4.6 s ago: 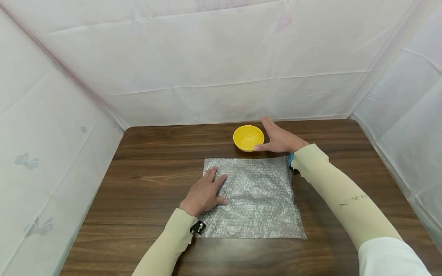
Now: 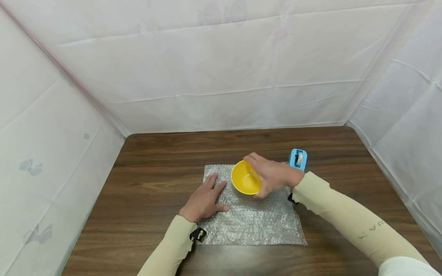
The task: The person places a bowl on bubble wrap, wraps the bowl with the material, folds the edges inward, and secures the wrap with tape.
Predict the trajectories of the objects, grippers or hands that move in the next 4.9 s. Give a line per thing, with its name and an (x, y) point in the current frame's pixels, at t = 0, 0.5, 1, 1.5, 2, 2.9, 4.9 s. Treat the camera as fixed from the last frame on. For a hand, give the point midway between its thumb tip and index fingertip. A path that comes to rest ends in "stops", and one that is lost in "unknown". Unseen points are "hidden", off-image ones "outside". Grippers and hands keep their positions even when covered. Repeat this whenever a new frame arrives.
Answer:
yellow bowl: (247, 177) (247, 183) (248, 188) (248, 189) (249, 193) stops
right hand: (243, 178) (244, 184) (244, 188) (243, 190) (245, 192) (244, 195) (249, 196)

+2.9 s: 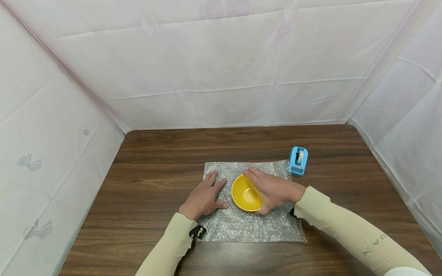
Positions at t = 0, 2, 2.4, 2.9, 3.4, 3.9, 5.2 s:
right hand: (244, 193) (249, 194) (257, 195) (265, 197) (272, 201) (279, 203) (282, 208)

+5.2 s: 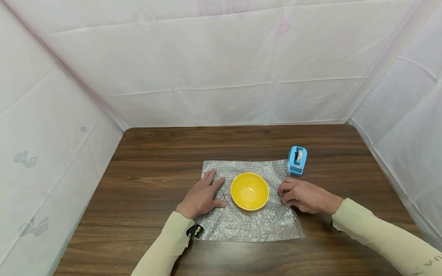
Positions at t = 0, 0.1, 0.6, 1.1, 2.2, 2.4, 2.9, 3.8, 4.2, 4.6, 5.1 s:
right hand: (280, 207) (280, 207) (280, 204) (280, 202) (280, 200) (279, 199) (279, 197) (277, 194) (276, 194) (276, 194) (272, 190)

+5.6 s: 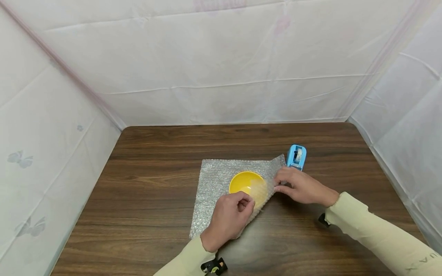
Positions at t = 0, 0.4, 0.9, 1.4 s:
left hand: (248, 204) (246, 202) (245, 196) unknown

